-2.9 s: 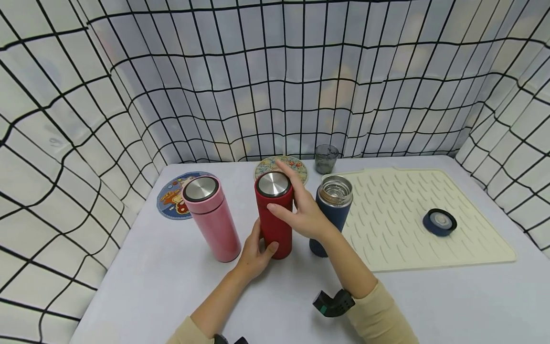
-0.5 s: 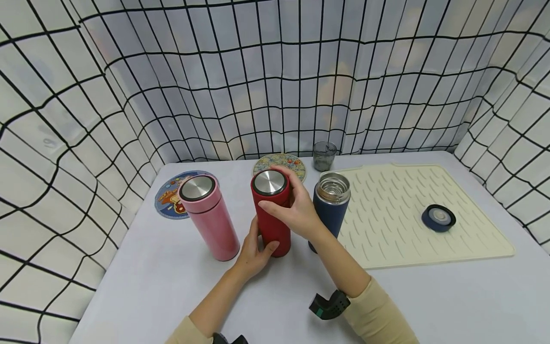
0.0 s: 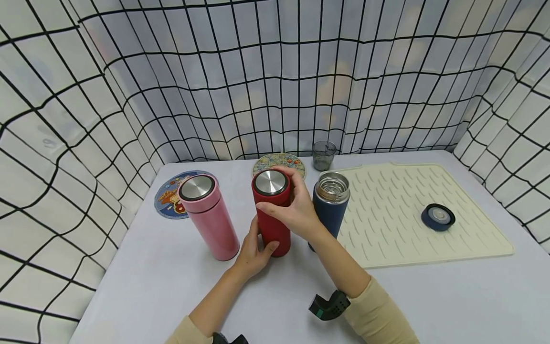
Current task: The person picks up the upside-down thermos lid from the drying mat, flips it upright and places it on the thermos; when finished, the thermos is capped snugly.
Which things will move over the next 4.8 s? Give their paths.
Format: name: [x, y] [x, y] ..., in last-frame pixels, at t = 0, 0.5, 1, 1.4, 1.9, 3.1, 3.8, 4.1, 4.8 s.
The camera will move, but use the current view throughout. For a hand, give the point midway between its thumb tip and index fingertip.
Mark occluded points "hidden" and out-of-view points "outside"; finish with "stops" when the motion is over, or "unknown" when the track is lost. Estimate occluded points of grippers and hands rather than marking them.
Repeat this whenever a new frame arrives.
left hand: [262, 225] [263, 226] [263, 225] [263, 225] [251, 220] [304, 247] [309, 225] [308, 223] [309, 230]
right hand: [258, 187] [259, 183] [258, 184] [258, 185] [261, 185] [373, 212] [432, 197] [436, 205] [427, 212]

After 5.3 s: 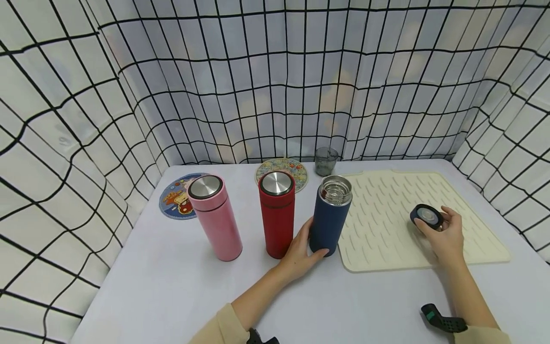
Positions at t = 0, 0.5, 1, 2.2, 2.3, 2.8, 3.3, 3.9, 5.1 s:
navy blue thermos lid: [426, 217] [414, 205] [399, 201] [351, 178] [349, 177] [337, 177] stops
right hand: [418, 212] [405, 202] [390, 191] [341, 177] [338, 177] [328, 180] [327, 181] stops

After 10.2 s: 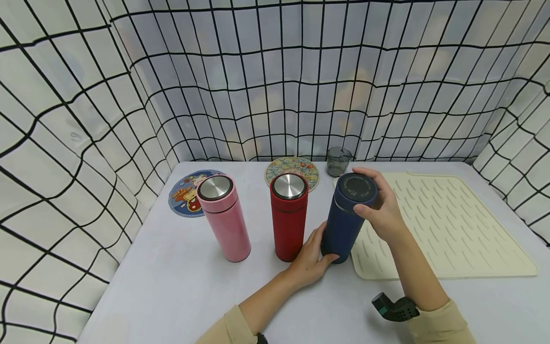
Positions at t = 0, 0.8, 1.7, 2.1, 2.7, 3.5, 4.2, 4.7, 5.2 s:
right hand: [343, 187] [347, 180] [350, 187] [348, 192] [347, 184] [345, 185] [347, 182] stops

